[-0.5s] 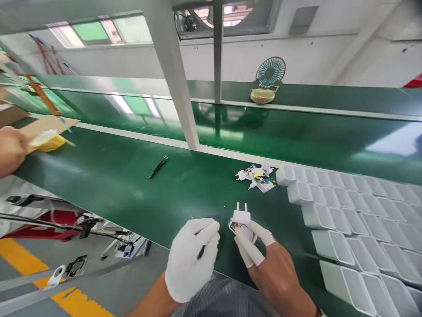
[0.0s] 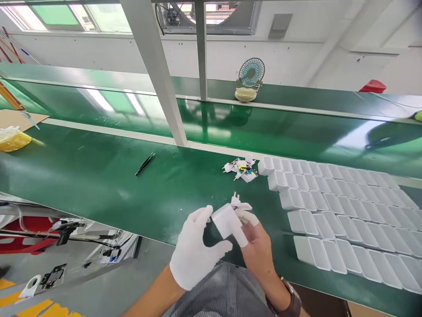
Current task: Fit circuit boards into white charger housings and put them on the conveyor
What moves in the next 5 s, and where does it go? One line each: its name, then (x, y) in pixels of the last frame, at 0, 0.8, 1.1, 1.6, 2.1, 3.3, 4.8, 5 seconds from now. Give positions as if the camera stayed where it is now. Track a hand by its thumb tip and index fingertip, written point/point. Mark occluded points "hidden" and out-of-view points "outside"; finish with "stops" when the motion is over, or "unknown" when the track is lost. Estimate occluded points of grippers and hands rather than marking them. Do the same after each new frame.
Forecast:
white charger with plug cap: (227, 219) (227, 227) (226, 227) (219, 231) (202, 219) (211, 224) (225, 235) (219, 226)
left hand: (217, 238)/(208, 209) (226, 241)/(228, 216) (227, 244)/(226, 219) (236, 260)/(216, 213) (197, 226)/(199, 202) (217, 235)/(196, 201) (223, 245)/(226, 211) (220, 242)/(209, 207)
right hand: (232, 223)/(230, 210) (233, 220)/(217, 221) (230, 224)/(220, 221) (221, 238)/(221, 224) (219, 241)/(208, 224) (234, 224)/(219, 215) (229, 225)/(216, 232) (224, 235)/(225, 218)

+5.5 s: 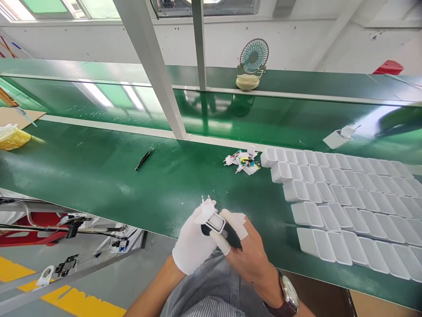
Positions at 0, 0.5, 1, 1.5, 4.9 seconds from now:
white charger with plug cap: (214, 220) (215, 220) (227, 215) (233, 217) hidden
left hand: (210, 208)/(213, 205) (210, 212)/(214, 204) (227, 224)/(225, 202) (223, 209)/(230, 204) (250, 205)/(262, 187)
right hand: (221, 233)/(223, 212) (220, 234)/(218, 213) (239, 213)/(228, 218) (240, 212)/(225, 220) (249, 240)/(246, 234)

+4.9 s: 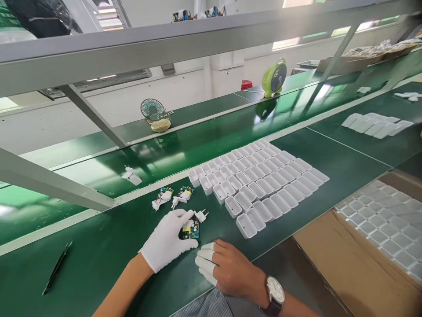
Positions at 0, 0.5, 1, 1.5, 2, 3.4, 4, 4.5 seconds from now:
white charger housing: (246, 226) (245, 224) (233, 226) (219, 230) (165, 274) (199, 242) (175, 262) (154, 259)
left hand: (191, 237)/(194, 213) (249, 248)/(243, 241) (195, 242)/(198, 235) (215, 248)/(221, 248) (163, 285)/(161, 288) (141, 311)/(111, 296) (175, 285)/(151, 255) (159, 263)/(149, 239)
right hand: (205, 272)/(201, 268) (214, 270)/(207, 265) (209, 271)/(206, 274) (217, 279)/(217, 286) (197, 232)/(190, 215) (199, 255)/(199, 239) (197, 244)/(193, 222) (202, 246)/(195, 228)

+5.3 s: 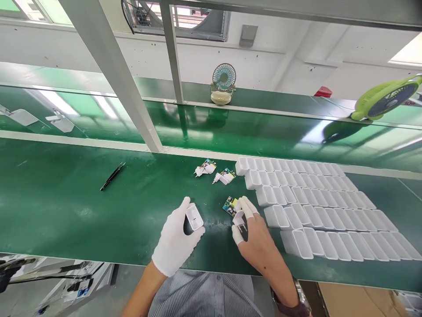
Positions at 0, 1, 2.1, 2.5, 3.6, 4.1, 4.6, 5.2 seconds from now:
white charger housing: (194, 217) (198, 225) (200, 233) (199, 233) (198, 233) (198, 225) (200, 225) (201, 223)
circuit board with white plug cap: (232, 207) (217, 227) (210, 232) (210, 232) (205, 230) (191, 229) (194, 223) (193, 220)
left hand: (196, 226)/(186, 198) (198, 235)/(192, 206) (194, 244)/(206, 215) (194, 245)/(205, 216) (195, 241)/(205, 216) unknown
right hand: (237, 223)/(242, 199) (229, 241)/(231, 213) (226, 246)/(218, 219) (225, 247)/(219, 220) (216, 245)/(210, 219) (211, 249)/(207, 226) (216, 245)/(206, 230) (210, 250)/(206, 259)

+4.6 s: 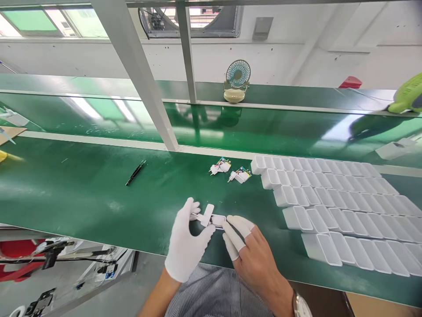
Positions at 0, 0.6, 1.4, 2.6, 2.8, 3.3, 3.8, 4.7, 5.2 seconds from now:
white charger housing: (218, 221) (219, 219) (220, 219) (221, 220) (221, 220) (221, 222) (217, 220) (220, 230) (221, 227)
left hand: (205, 224)/(192, 202) (202, 241)/(212, 234) (207, 236)/(213, 228) (207, 242)/(211, 229) (209, 229)/(211, 233) (214, 213)/(214, 198) (205, 208)/(206, 210) (226, 235)/(216, 208) (229, 235)/(215, 204)
right hand: (234, 241)/(225, 226) (229, 246)/(225, 254) (222, 246)/(216, 244) (224, 241)/(222, 256) (227, 240)/(228, 256) (227, 231)/(223, 217) (225, 232)/(216, 215) (225, 231)/(220, 234) (225, 232)/(222, 233)

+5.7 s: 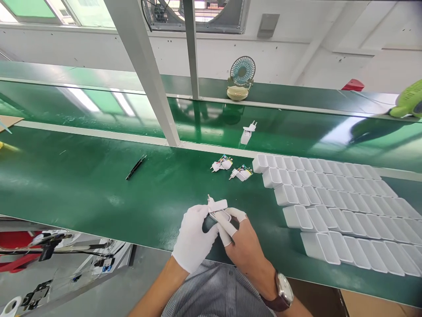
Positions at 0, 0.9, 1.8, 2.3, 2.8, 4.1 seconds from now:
white charger housing: (221, 216) (220, 228) (220, 226) (223, 217) (218, 220) (208, 136)
circuit board with white plug cap: (218, 209) (221, 207) (222, 210) (222, 211) (217, 214) (208, 134)
left hand: (213, 223)/(216, 208) (223, 240)/(211, 210) (229, 234)/(212, 203) (212, 229)/(206, 204) (222, 230)/(209, 199) (217, 145)/(214, 133)
right hand: (225, 228)/(216, 212) (229, 227)/(223, 215) (230, 229)/(221, 229) (225, 226)/(226, 209) (236, 235)/(235, 216) unknown

